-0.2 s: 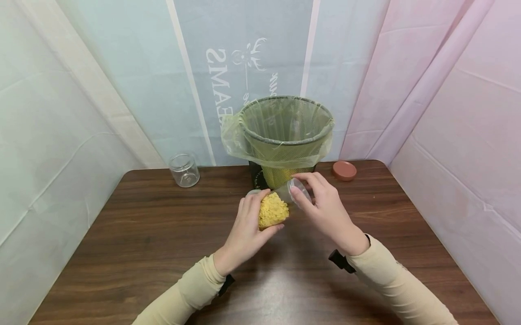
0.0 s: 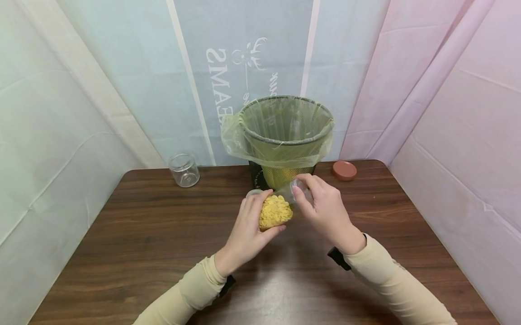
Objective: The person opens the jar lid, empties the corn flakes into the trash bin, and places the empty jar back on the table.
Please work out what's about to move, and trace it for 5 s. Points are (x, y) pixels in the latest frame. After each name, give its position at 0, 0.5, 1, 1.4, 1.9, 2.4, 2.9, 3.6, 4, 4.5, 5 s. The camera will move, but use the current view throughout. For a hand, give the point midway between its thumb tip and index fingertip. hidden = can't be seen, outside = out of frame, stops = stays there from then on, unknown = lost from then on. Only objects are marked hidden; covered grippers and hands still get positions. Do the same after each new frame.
clear plastic jar lid: (301, 191) (305, 194) (307, 197) (309, 201) (303, 195) stops
left hand: (282, 211) (286, 214) (292, 222) (292, 225) (288, 219) (282, 211) (281, 213) (283, 214) (282, 211) (281, 211) (283, 216)
right hand: (300, 185) (304, 189) (305, 194) (305, 197) (301, 188) (298, 185) (296, 189) (301, 184) (298, 181) (295, 185) (296, 190)

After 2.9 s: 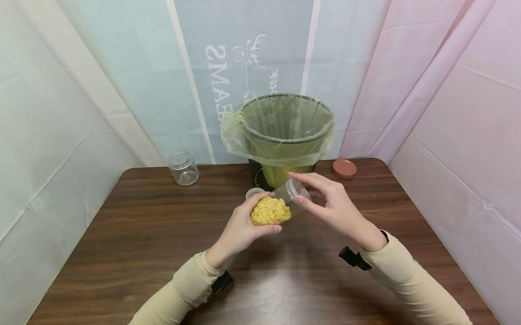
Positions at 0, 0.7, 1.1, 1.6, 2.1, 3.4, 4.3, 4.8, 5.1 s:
large clear jar of corn flakes: (278, 204) (280, 204) (280, 203) (279, 202) (280, 205) (277, 202) (283, 218) stops
clear plastic jar lid: (299, 191) (299, 192) (300, 191) (298, 190) (301, 192) (297, 189) (301, 199) (303, 199) (310, 191)
left hand: (282, 212) (283, 212) (282, 210) (282, 209) (284, 214) (280, 210) (286, 225) stops
right hand: (297, 187) (301, 183) (298, 180) (295, 184) (297, 189) (293, 185) (299, 202) (302, 198) (308, 192)

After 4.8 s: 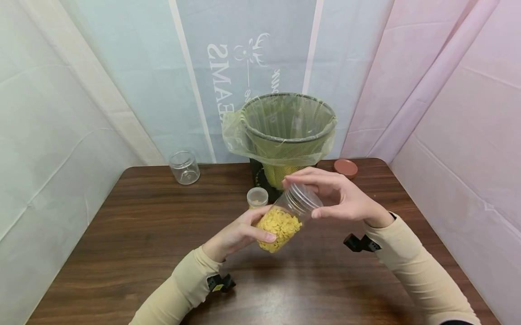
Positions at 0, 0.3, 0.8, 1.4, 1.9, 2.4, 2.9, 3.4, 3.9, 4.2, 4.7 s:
large clear jar of corn flakes: (286, 219) (286, 218) (280, 209) (261, 196) (250, 193) (239, 190) (230, 192) (223, 190) (215, 184) (214, 182) (215, 178)
clear plastic jar lid: (305, 199) (312, 191) (321, 188) (331, 184) (340, 180) (344, 179) (345, 179) (346, 179) (347, 180) stops
left hand: (287, 228) (288, 226) (285, 219) (270, 206) (259, 201) (249, 198) (239, 201) (231, 199) (225, 192) (223, 190) (223, 184)
right hand: (305, 198) (310, 192) (321, 190) (332, 186) (342, 182) (344, 179) (345, 178) (345, 178) (347, 180) stops

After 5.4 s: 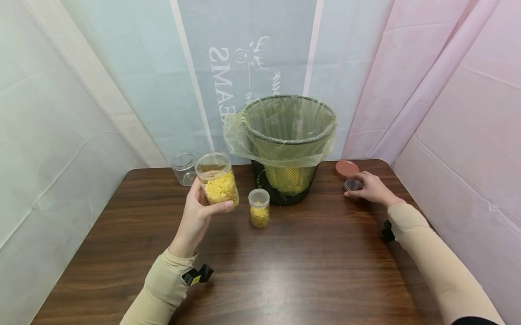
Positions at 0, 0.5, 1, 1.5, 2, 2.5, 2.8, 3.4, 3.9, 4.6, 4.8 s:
large clear jar of corn flakes: (218, 181) (218, 182) (219, 178) (221, 176) (224, 167) (227, 155) (228, 147) (233, 137) (236, 132) (236, 124) (238, 118)
left hand: (226, 188) (227, 188) (228, 185) (230, 183) (232, 172) (236, 159) (238, 153) (241, 142) (243, 137) (241, 128) (239, 123)
right hand: (353, 186) (351, 187) (351, 188) (353, 183) (354, 172) (351, 158) (352, 150) (349, 132) (340, 120) stops

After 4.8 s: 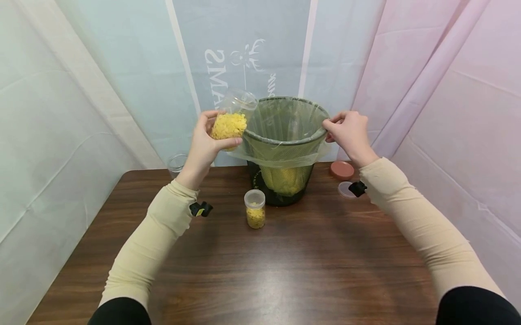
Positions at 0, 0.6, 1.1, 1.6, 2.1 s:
large clear jar of corn flakes: (234, 119) (236, 111) (238, 105) (242, 104) (246, 100)
left hand: (235, 125) (236, 114) (236, 107) (239, 103) (238, 101)

